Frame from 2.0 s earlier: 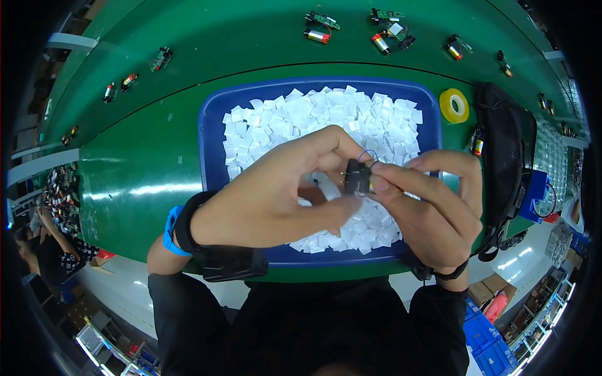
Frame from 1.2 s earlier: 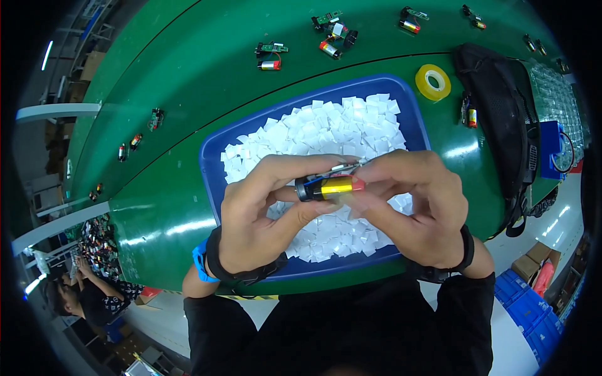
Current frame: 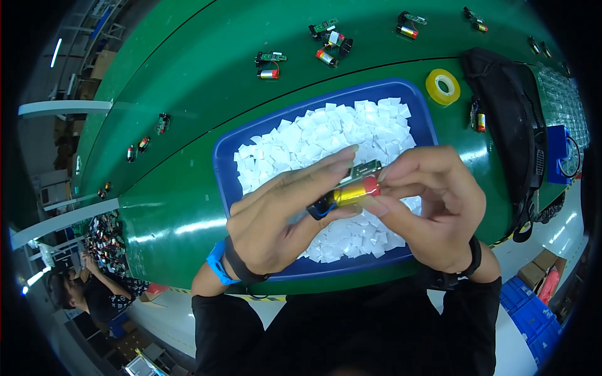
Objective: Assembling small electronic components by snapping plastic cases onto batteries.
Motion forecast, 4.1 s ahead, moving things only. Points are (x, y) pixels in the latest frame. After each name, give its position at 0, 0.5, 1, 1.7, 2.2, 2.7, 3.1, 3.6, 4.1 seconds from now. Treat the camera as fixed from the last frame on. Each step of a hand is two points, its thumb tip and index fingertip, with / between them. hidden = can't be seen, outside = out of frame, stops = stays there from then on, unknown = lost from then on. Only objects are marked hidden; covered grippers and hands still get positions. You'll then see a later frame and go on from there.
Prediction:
battery and circuit board assembly: (346, 190) (360, 186) (238, 73) (211, 89) (193, 102) stops
battery and circuit board assembly: (269, 66) (269, 66) (269, 66) (284, 91) (322, 181) (337, 160) (343, 157) (351, 184) (330, 197)
left hand: (342, 210)/(341, 161) (339, 200)/(351, 157) (243, 85)/(242, 79) (274, 97)/(262, 70) (335, 206)/(336, 170) (334, 197)/(335, 175) (336, 190)/(334, 159) (329, 199)/(334, 183) (319, 190)/(335, 179)
right hand: (365, 209)/(388, 167) (372, 196)/(391, 149) (374, 205)/(383, 132) (369, 197)/(370, 151) (365, 197)/(361, 184) (371, 191)/(371, 182) (382, 169)/(384, 145) (366, 198)/(371, 170) (360, 215)/(366, 205)

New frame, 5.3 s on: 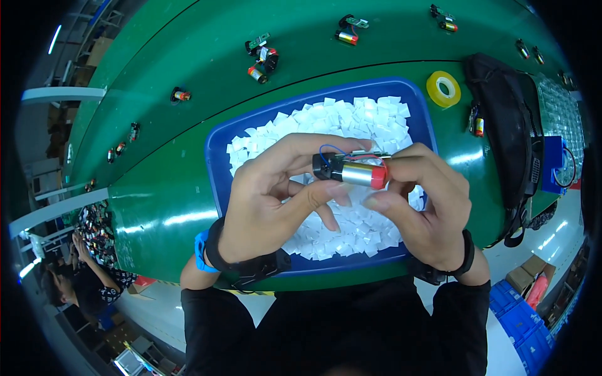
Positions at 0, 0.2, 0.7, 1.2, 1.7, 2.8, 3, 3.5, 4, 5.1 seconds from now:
battery and circuit board assembly: (350, 169) (352, 174) (349, 174) (210, 62) hidden (160, 109) stops
battery and circuit board assembly: (262, 49) (262, 49) (262, 49) (262, 49) (238, 60) (359, 147) (351, 153) (339, 141) (353, 175) (340, 171)
left hand: (339, 183)/(347, 144) (337, 189)/(348, 146) (342, 191)/(348, 154) (224, 71)/(222, 67) (230, 62)/(227, 48) (324, 180)/(329, 147) (341, 180)/(339, 148) (330, 161)/(325, 121) (337, 178)/(343, 150) (343, 174)/(355, 147)
right hand: (365, 202)/(378, 179) (367, 197)/(375, 175) (367, 188)/(377, 160) (364, 197)/(371, 153) (364, 196)/(364, 169) (381, 164)/(384, 148) (375, 171)/(376, 157) (389, 164)/(381, 143) (371, 184)/(373, 157) (376, 187)/(361, 157)

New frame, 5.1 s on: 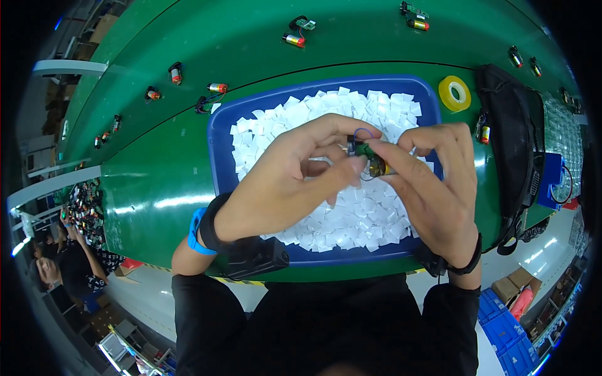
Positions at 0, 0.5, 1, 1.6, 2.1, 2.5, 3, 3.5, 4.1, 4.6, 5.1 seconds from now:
battery and circuit board assembly: (367, 156) (367, 160) (369, 161) (406, 170) (374, 159) (167, 84) stops
battery and circuit board assembly: (213, 96) (213, 96) (213, 96) (213, 96) (213, 96) (213, 96) (171, 126) (367, 141) (380, 139) (372, 148) (381, 159)
left hand: (360, 162)/(372, 136) (350, 179)/(369, 142) (371, 187)/(379, 148) (364, 188)/(384, 142) (367, 158)/(370, 125) (194, 61)/(179, 61) (185, 111)/(179, 109) (362, 134)/(349, 105) (360, 179)/(345, 119) (360, 165)/(358, 152) (360, 162)/(360, 148)
right hand: (388, 179)/(380, 146) (392, 175)/(384, 151) (392, 172)/(405, 164) (391, 191)/(395, 165) (398, 172)/(378, 149) (380, 193)/(371, 153) (373, 201)/(366, 163) (382, 185)/(394, 159) (406, 169)/(414, 143) (398, 176)/(403, 161) (413, 150)/(416, 128)

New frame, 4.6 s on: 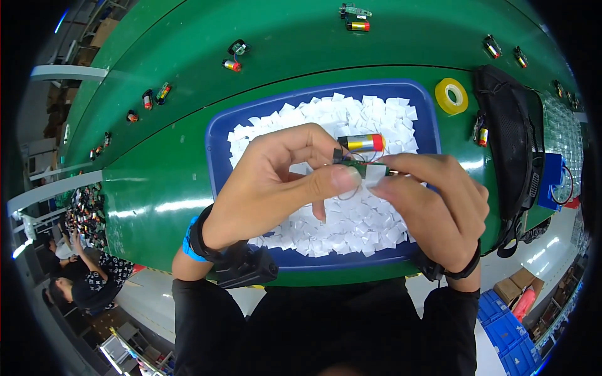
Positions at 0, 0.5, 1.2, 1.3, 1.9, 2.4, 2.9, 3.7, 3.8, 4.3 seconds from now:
battery and circuit board assembly: (362, 156) (372, 168) (359, 190) (357, 180) (362, 170) (368, 156) (375, 166) (374, 177) (373, 177) (230, 45)
left hand: (345, 176)/(346, 162) (347, 172)/(347, 158) (348, 165)/(364, 162) (352, 153)/(364, 156) (355, 194)/(364, 153) (360, 171)/(356, 127) (360, 187)/(362, 142) (356, 190)/(366, 166) (362, 191)/(370, 165) (239, 43)/(234, 41)
right hand: (388, 185)/(390, 171) (403, 159)/(406, 135) (378, 201)/(391, 191) (372, 196)/(385, 189) (386, 182)/(393, 178) (380, 207)/(396, 173) (390, 185)/(407, 153) (381, 201)/(390, 168) (381, 202)/(388, 171) (374, 194)/(382, 150)

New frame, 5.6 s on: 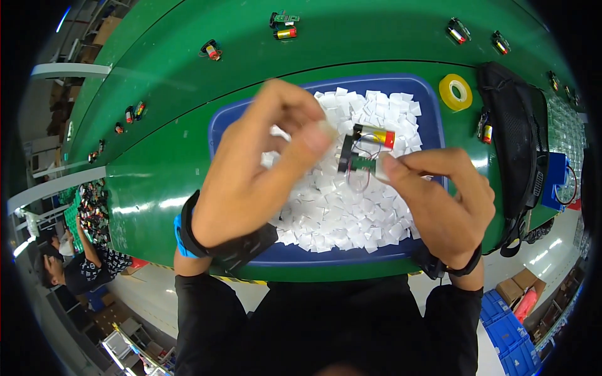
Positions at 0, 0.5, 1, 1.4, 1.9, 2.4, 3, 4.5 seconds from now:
battery and circuit board assembly: (367, 150) (365, 149) (363, 164) (360, 182) (365, 176) (365, 172) (363, 167) (379, 172)
left hand: (334, 157)/(332, 134) (347, 168)/(348, 150) (339, 173)/(345, 150) (340, 171)/(353, 156) (345, 168)/(370, 154) (351, 197)/(370, 158) (359, 188)/(366, 138) (356, 198)/(358, 149)
right hand: (394, 177)/(398, 167) (387, 176)/(393, 155) (375, 179)/(381, 145) (375, 191)/(385, 178) (381, 186)/(388, 188) (390, 184)/(386, 177) (382, 205)/(405, 180) (385, 189)/(381, 170)

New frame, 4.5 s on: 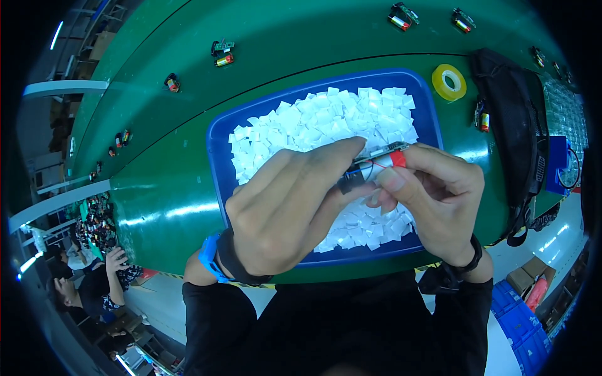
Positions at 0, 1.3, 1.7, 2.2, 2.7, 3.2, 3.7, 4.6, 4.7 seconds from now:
battery and circuit board assembly: (374, 166) (363, 163) (354, 172) (233, 58) stops
battery and circuit board assembly: (223, 54) (223, 54) (223, 54) (223, 54) (240, 94) (284, 115) (343, 149) (345, 189) (364, 185)
left hand: (355, 193)/(352, 144) (353, 190)/(353, 151) (360, 191)/(361, 172) (225, 47)/(208, 43) (259, 86)/(247, 63) (370, 198)/(355, 182) (338, 150)/(344, 153) (355, 141)/(373, 160) (357, 151)/(369, 161)
right hand: (381, 182)/(376, 164) (379, 193)/(390, 163) (373, 215)/(375, 170) (382, 181)/(389, 126) (384, 183)/(386, 141) (402, 160)/(405, 144) (384, 170)/(391, 152) (401, 184)/(403, 179) (412, 175)/(414, 170)

